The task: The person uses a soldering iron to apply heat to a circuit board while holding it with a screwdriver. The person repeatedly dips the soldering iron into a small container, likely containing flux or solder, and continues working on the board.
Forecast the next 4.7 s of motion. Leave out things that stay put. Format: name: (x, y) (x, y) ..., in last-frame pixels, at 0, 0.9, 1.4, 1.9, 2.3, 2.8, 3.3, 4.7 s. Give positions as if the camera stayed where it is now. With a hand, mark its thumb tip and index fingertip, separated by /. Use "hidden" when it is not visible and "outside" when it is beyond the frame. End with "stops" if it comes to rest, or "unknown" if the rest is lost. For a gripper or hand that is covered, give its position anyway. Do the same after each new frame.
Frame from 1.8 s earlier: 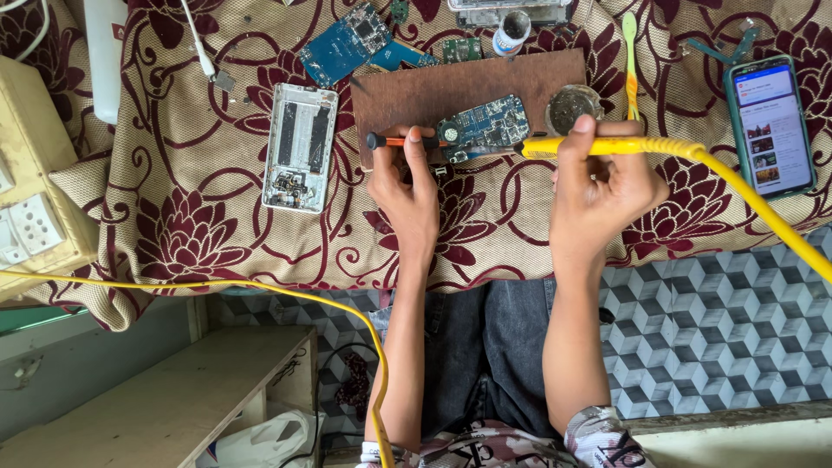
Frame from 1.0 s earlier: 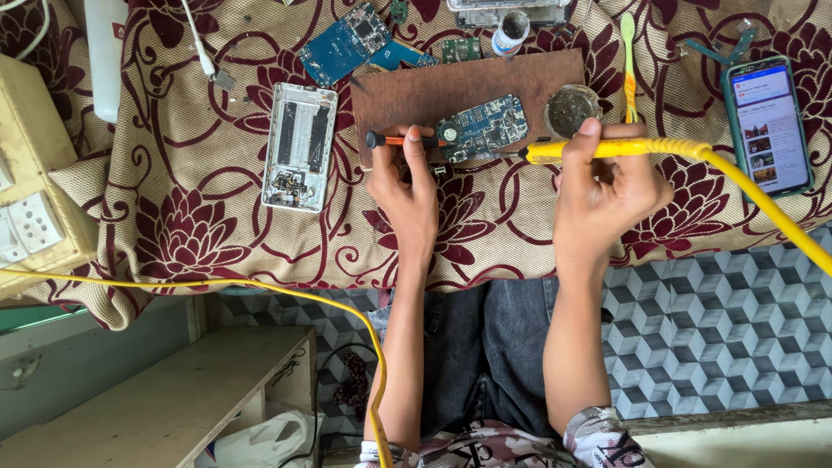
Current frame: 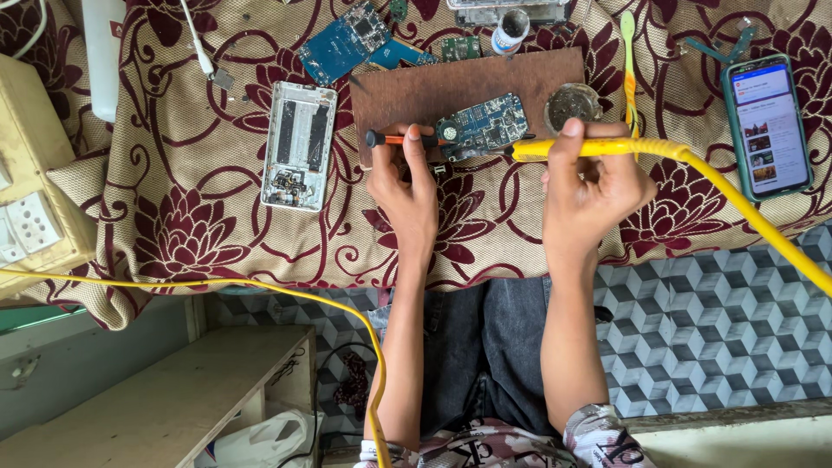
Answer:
yellow soldering iron: (582, 148) (588, 152) (601, 151) stops
right hand: (571, 124)/(565, 142) (581, 124)/(572, 143) (597, 119)/(584, 142) (595, 123)/(583, 142) stops

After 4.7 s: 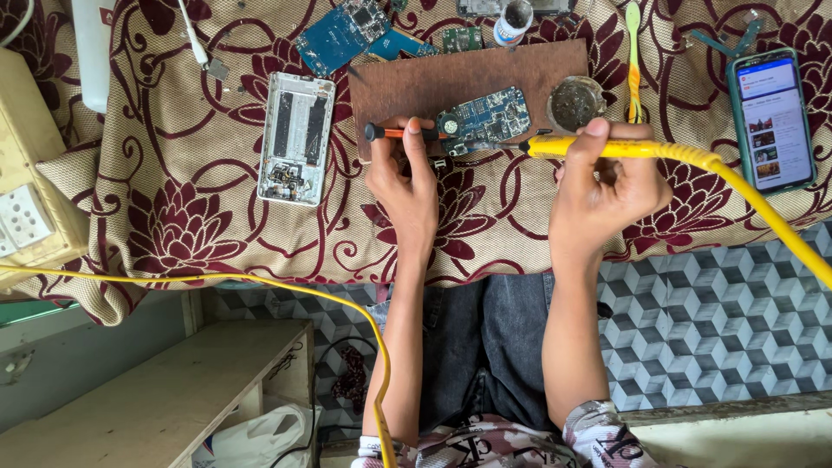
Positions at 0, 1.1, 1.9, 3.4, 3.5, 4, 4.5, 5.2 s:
right hand: (598, 120)/(585, 139) (595, 119)/(584, 136) (583, 120)/(573, 134) stops

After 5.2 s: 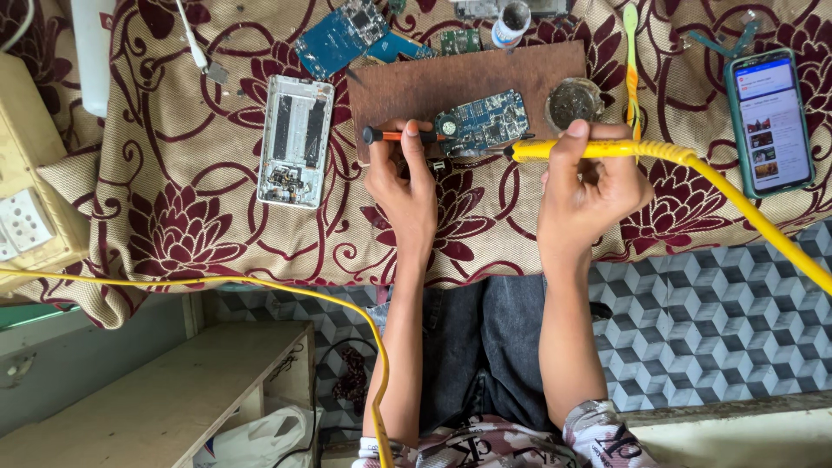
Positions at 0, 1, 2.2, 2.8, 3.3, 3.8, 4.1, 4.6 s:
yellow soldering iron: (582, 149) (570, 149) (573, 151) (574, 150) (574, 151) (564, 156) stops
right hand: (577, 122)/(566, 137) (561, 125)/(555, 137) (567, 125)/(559, 138) (568, 125)/(564, 139) (569, 126)/(562, 139) (559, 132)/(557, 142) (558, 132)/(555, 141) (564, 132)/(562, 141)

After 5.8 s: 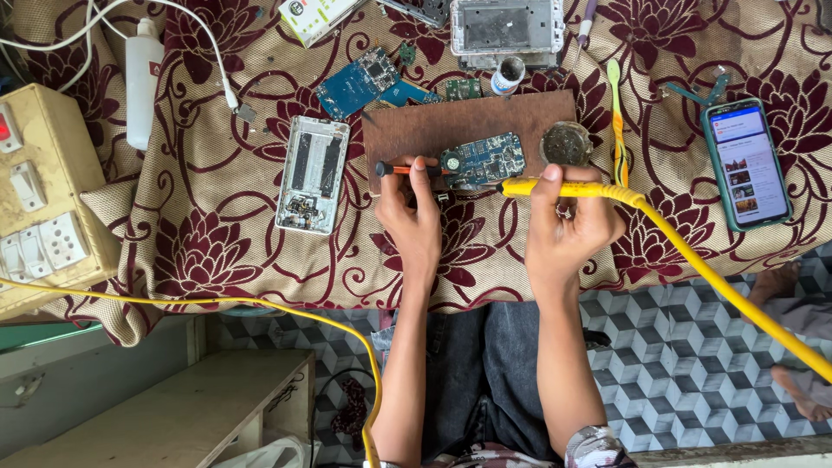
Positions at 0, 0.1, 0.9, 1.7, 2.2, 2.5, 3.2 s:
yellow soldering iron: (558, 189) (562, 189) (560, 189) (563, 189) (564, 188) (580, 187) (681, 180)
right hand: (552, 168)/(550, 179) (556, 167)/(556, 177) (556, 167)/(554, 180) (560, 167)/(553, 180) (559, 165)/(556, 179) (575, 163)/(568, 177) (700, 158)/(681, 163)

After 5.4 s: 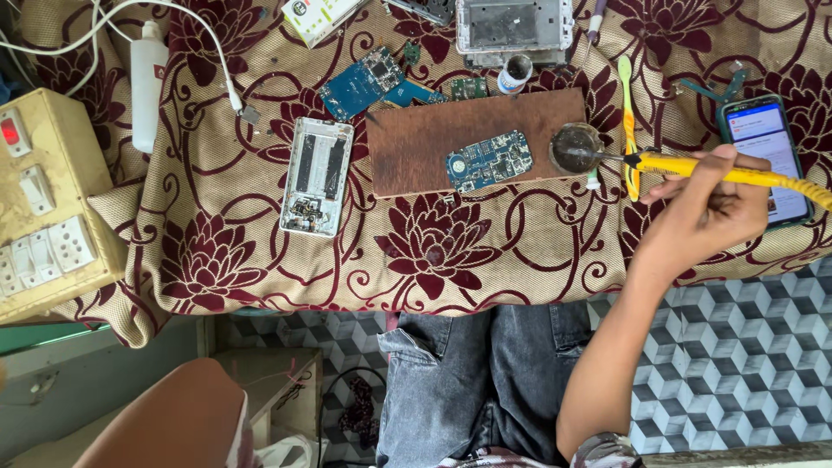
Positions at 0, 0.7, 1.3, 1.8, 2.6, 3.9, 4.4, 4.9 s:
yellow soldering iron: (702, 169) (701, 171) (701, 173) (695, 173) (710, 183) (600, 183) stops
small orange and black screwdriver: hidden hidden (408, 186) (405, 168) stops
right hand: (727, 147)/(693, 165) (727, 150)/(694, 168) (725, 151)/(695, 171) (722, 155)/(695, 175) (728, 164)/(706, 169) (597, 161)/(581, 176) stops

